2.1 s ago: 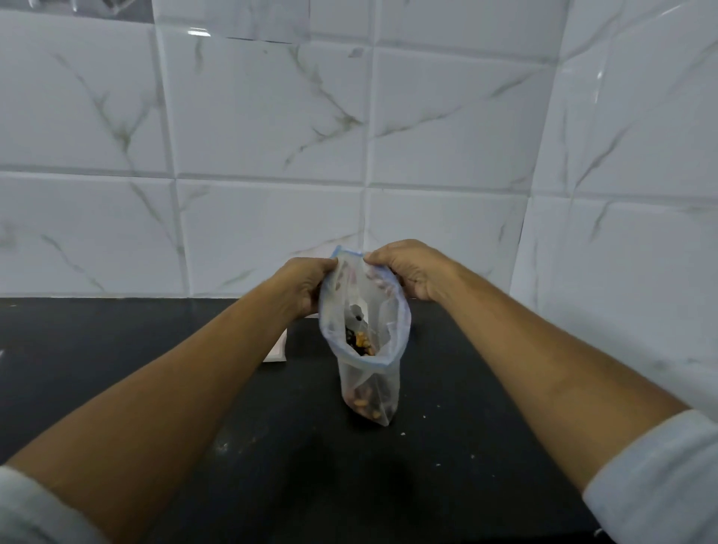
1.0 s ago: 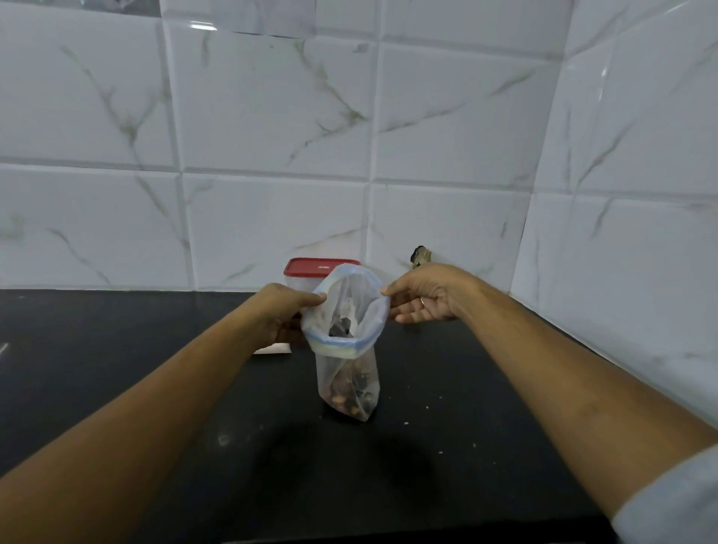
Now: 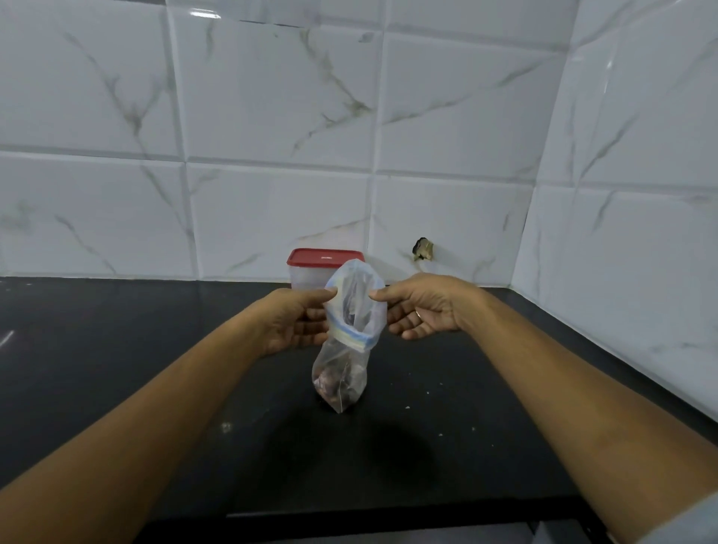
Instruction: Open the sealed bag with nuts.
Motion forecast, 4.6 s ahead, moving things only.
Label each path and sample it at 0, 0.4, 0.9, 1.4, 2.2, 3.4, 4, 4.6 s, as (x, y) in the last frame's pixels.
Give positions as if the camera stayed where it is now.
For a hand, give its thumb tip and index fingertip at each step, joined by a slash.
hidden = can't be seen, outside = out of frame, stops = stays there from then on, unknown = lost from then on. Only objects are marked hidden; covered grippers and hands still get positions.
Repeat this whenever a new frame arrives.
clear zip bag of nuts: (349, 337) (350, 330) (357, 319) (350, 338) (356, 328) (370, 320) stops
left hand: (339, 295)/(336, 309) (336, 300)/(335, 306) (313, 299)/(327, 292) (312, 285)/(309, 299) (345, 273)/(334, 263) (291, 297)/(293, 295) (322, 275)/(323, 284) (309, 286)/(318, 287)
right hand: (371, 297)/(377, 313) (383, 308)/(376, 304) (407, 297)/(393, 289) (393, 281)/(395, 296) (376, 270)/(372, 272) (443, 279)/(433, 277) (427, 297)/(423, 301) (435, 295)/(423, 288)

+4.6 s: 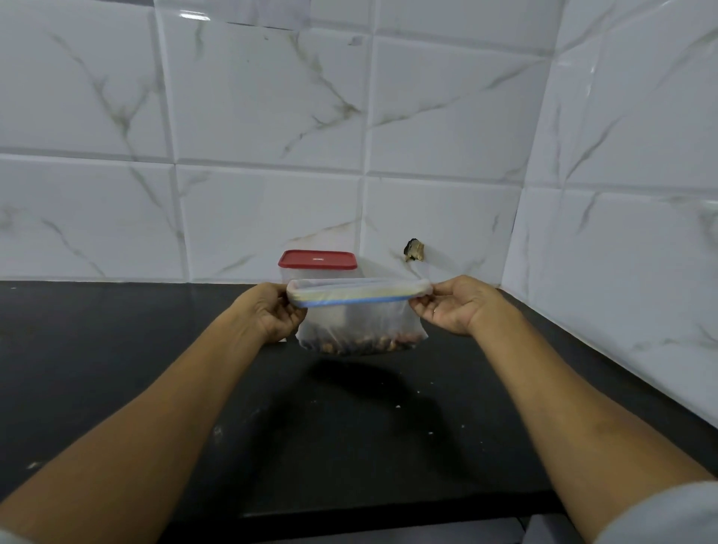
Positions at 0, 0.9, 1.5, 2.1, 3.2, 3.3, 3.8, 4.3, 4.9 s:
clear zip bag of nuts: (360, 316) (364, 330) (366, 331) (378, 328) (354, 342) (356, 338) (360, 333) (356, 343) (355, 340)
left hand: (300, 287)/(309, 288) (314, 283)/(318, 292) (314, 309)/(329, 273) (334, 295)/(332, 302) (329, 324)/(329, 331) (324, 323)/(329, 327) (312, 317)/(327, 315) (327, 305)/(320, 314) (337, 287)/(339, 299)
right hand: (425, 295)/(413, 289) (415, 300)/(409, 315) (359, 290)/(365, 284) (382, 286)/(382, 289) (382, 309)/(380, 316) (386, 310)/(382, 312) (411, 321)/(396, 316) (386, 309)/(387, 313) (372, 295)/(375, 300)

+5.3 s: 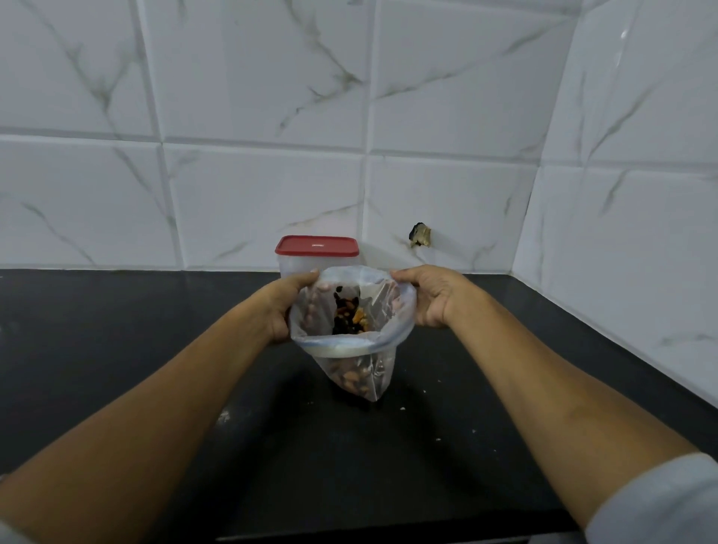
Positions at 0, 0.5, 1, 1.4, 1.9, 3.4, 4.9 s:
clear zip bag of nuts: (355, 330) (353, 337) (357, 332) (350, 345) (352, 327) (352, 337) (350, 342)
left hand: (322, 276)/(325, 296) (312, 302)/(310, 314) (311, 308)/(317, 314) (327, 331)/(315, 344) (320, 335)/(326, 332) (323, 348)/(339, 341) (337, 281)/(337, 292)
right hand: (387, 282)/(386, 289) (398, 303)/(402, 310) (390, 311)/(378, 307) (383, 321)/(391, 336) (392, 329)/(383, 327) (402, 340)/(384, 336) (377, 297)/(365, 302)

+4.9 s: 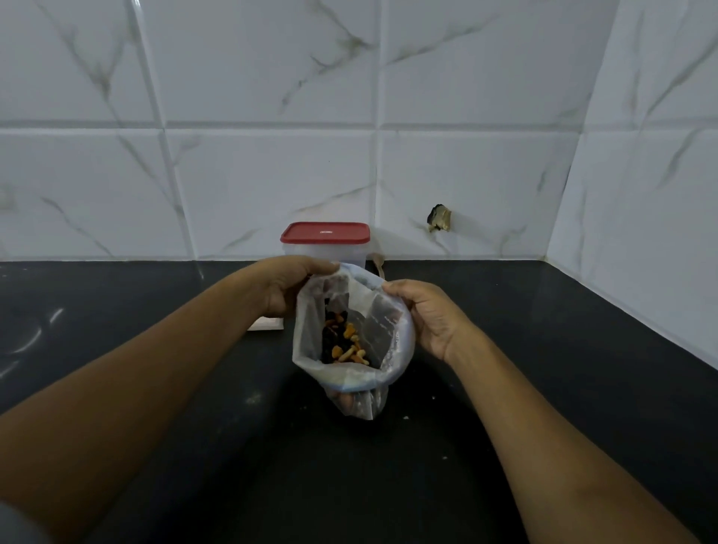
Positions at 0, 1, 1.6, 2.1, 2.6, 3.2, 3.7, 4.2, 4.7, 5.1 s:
clear zip bag of nuts: (353, 339) (352, 348) (361, 339) (361, 342) (355, 343) (348, 338) (354, 353) (357, 301) (357, 335) (351, 354)
left hand: (338, 272)/(339, 284) (327, 302)/(320, 312) (328, 295)/(335, 305) (318, 322)/(312, 338) (328, 320)/(324, 325) (309, 331)/(322, 322) (328, 339)/(336, 337) (319, 274)/(328, 288) (321, 307)/(325, 311) (318, 334)/(324, 331)
right hand: (383, 289)/(370, 294) (375, 304)/(383, 323) (392, 305)/(385, 316) (392, 308)/(405, 325) (386, 307)/(400, 331) (380, 328)/(372, 322) (372, 344)/(372, 342) (376, 290)/(372, 295) (381, 309)/(377, 315) (376, 329)/(372, 336)

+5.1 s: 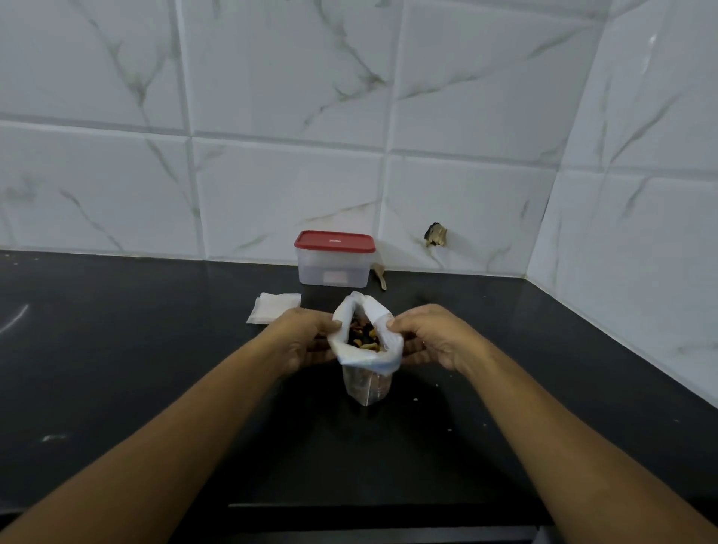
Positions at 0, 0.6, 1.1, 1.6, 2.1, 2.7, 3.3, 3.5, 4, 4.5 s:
clear zip bag of nuts: (366, 347) (368, 339) (368, 330) (364, 331) (367, 319) (372, 331) (374, 341) (374, 341) (368, 342) (364, 345)
left hand: (339, 327)/(341, 326) (356, 330)/(347, 315) (342, 329)/(340, 334) (335, 330)/(337, 341) (337, 340)/(338, 330) (346, 335)/(346, 340) (345, 321)/(342, 320) (340, 323)/(345, 317) (357, 297)/(355, 309) (355, 319)/(347, 312)
right hand: (389, 326)/(384, 332) (390, 329)/(394, 329) (392, 332)/(391, 340) (390, 337)/(390, 344) (396, 327)/(386, 328) (398, 323)/(392, 328) (399, 313)/(398, 326) (397, 322)/(392, 324) (381, 306)/(386, 320) (364, 317)/(377, 318)

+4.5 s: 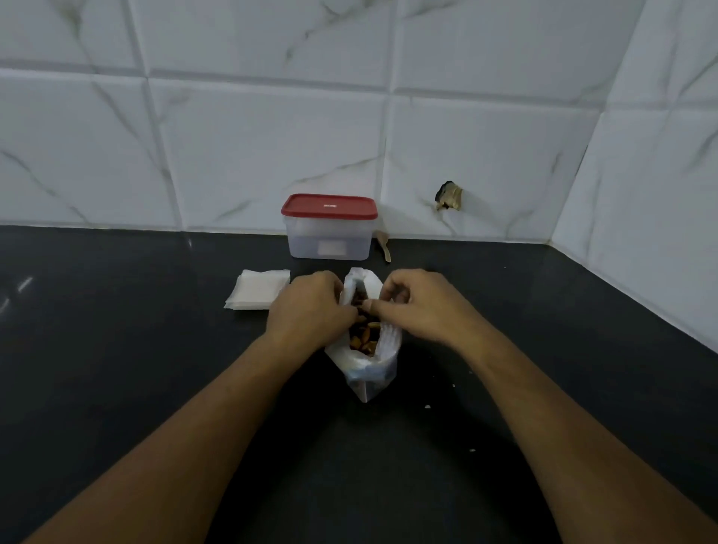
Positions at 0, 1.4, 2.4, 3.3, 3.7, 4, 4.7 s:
clear zip bag of nuts: (365, 334) (396, 315) (424, 314) (427, 311) (429, 311) (430, 311) (426, 298)
left hand: (353, 302)/(343, 293) (364, 312)/(358, 281) (413, 332)/(399, 287) (419, 324)/(407, 291) (425, 321)/(408, 289) (413, 298)/(398, 269) (401, 290)/(400, 254)
right hand: (363, 302)/(379, 302) (425, 306)/(412, 293) (440, 299)/(427, 283) (456, 296)/(440, 286) (466, 299)/(442, 287) (447, 283)/(438, 270) (455, 276)/(439, 257)

